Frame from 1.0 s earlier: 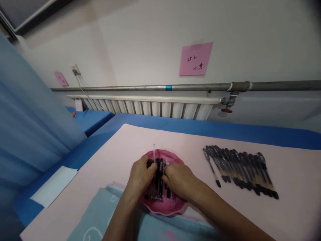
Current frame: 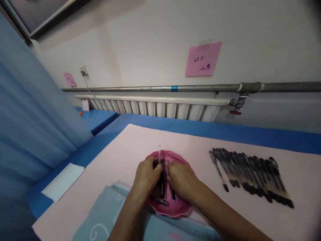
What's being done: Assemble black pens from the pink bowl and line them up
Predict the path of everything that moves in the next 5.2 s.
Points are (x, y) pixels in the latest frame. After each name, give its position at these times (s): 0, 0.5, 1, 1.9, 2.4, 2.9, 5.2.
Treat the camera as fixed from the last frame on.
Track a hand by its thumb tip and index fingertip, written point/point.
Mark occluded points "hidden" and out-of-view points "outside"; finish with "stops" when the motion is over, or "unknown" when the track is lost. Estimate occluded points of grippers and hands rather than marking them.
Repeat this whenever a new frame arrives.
clear pen barrel: (160, 157) (161, 156) (161, 155) (171, 156) (171, 157) (170, 156) (161, 156)
black ink refill: hidden hidden hidden (194, 134) (194, 134) (189, 137) (164, 149)
left hand: (159, 164)/(158, 167) (159, 164)/(160, 166) (159, 164)/(160, 165) (168, 167)/(171, 168) (167, 167)/(171, 168) (166, 164)/(170, 162) (162, 162)/(163, 163)
right hand: (171, 174)/(168, 176) (167, 172)/(166, 176) (166, 169)/(165, 174) (198, 130)/(199, 132) (197, 130)/(199, 133) (192, 133)/(193, 136) (170, 170)/(162, 169)

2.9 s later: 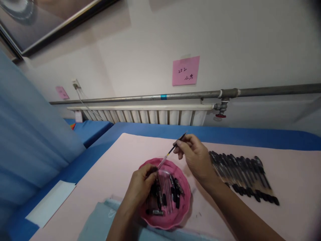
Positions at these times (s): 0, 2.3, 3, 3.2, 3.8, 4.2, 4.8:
clear pen barrel: (161, 165) (153, 165) (165, 167) (165, 168) (165, 167) (165, 167) (163, 169)
black ink refill: (176, 145) (155, 157) (167, 163) (167, 164) (166, 166) (165, 166) hidden
black pen grip with tip: hidden hidden (174, 149) (171, 151) (171, 153) (170, 154) (166, 158)
left hand: (157, 173)/(161, 171) (154, 171)/(155, 172) (162, 177)/(164, 178) stops
right hand: (178, 141)/(179, 143) (161, 179)/(153, 178) (174, 150)/(172, 145) (172, 153)/(170, 147) (170, 154)/(170, 148) (169, 157)/(169, 150) (165, 162)/(165, 157)

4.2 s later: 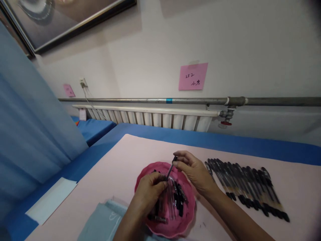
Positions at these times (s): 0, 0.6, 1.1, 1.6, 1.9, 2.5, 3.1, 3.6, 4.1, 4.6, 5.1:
clear pen barrel: (170, 171) (167, 173) (166, 175) (167, 172) (176, 168) (179, 166) (179, 165) (178, 165) (181, 162) (177, 164) (175, 164)
black pen grip with tip: (175, 159) (171, 163) (170, 165) (172, 161) (184, 152) (186, 150) (187, 149) (186, 149) (190, 148) (187, 149) (187, 150)
left hand: (167, 183)/(170, 183) (167, 183)/(169, 182) (164, 183)/(168, 183) (166, 179)/(169, 179) (173, 192)/(178, 193) (168, 194)/(173, 194) (175, 192)/(175, 188) (172, 189)/(173, 186) (169, 178)/(168, 178) (171, 178)/(167, 175) (170, 175)/(165, 173)
right hand: (174, 161)/(174, 154) (170, 166)/(170, 161) (169, 169)/(170, 168) (165, 168)/(165, 170) (177, 154)/(179, 161) (179, 153)/(182, 158) (179, 153)/(182, 158) (178, 153)/(181, 158) (181, 150)/(183, 156) (179, 152)/(179, 156) (178, 153)/(178, 157)

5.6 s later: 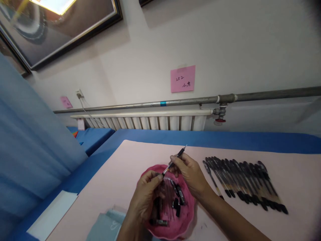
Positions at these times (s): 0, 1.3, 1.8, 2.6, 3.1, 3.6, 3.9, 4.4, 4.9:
clear pen barrel: (169, 167) (170, 168) (171, 167) (175, 174) (176, 175) (176, 174) (176, 174) (176, 174) (169, 174)
black pen grip with tip: (181, 152) (180, 154) (181, 152) (170, 163) (171, 164) (171, 164) (171, 164) (171, 165) (162, 168)
left hand: (163, 174)/(161, 178) (167, 178)/(163, 182) (165, 176)/(166, 184) (161, 181)/(161, 186) (159, 185)/(161, 186) (170, 203)/(175, 200) (170, 205)/(176, 202) (168, 205)/(175, 202) (153, 170)/(153, 167)
right hand: (172, 155)/(173, 161) (171, 156)/(175, 163) (172, 155)/(175, 161) (170, 170)/(174, 175) (171, 172)/(174, 176) (171, 171)/(175, 175) (172, 171)/(175, 175) (171, 172)/(174, 176) (165, 172)/(161, 171)

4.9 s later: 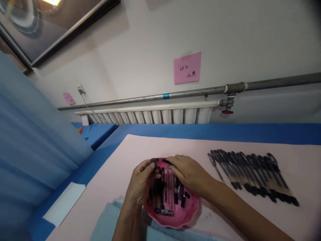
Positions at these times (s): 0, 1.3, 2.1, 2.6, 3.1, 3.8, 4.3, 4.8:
clear pen barrel: (174, 167) (166, 167) (159, 167) (160, 166) (160, 166) (162, 162) (178, 155) (175, 152)
black pen grip with tip: (166, 161) (159, 164) (152, 162) (151, 162) (152, 162) (153, 159) (172, 141) (167, 141)
left hand: (157, 163)/(157, 160) (153, 161)/(152, 161) (150, 160)/(148, 160) (149, 160)/(147, 161) (150, 160)/(148, 161) (151, 159)/(150, 160) (182, 190)/(182, 187) (165, 167)/(164, 168)
right hand: (170, 165)/(165, 164) (168, 168)/(164, 172) (166, 171)/(163, 172) (167, 172)/(163, 170) (166, 170)/(160, 167) (168, 164)/(167, 170) (176, 152)/(176, 154) (174, 152)/(174, 155)

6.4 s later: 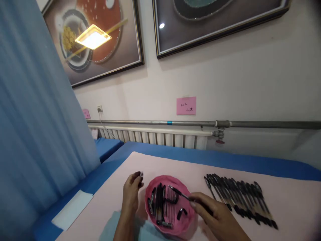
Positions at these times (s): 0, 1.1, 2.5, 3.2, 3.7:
clear pen barrel: (187, 197) outside outside (259, 208) hidden
black pen grip with tip: (177, 191) outside (301, 236) hidden hidden
clear pen cap with black clip: (140, 175) outside (288, 218) hidden hidden
left hand: (141, 174)/(141, 173) outside outside unknown
right hand: (191, 198)/(186, 199) outside outside (256, 203)/(256, 205) (219, 222)/(214, 221)

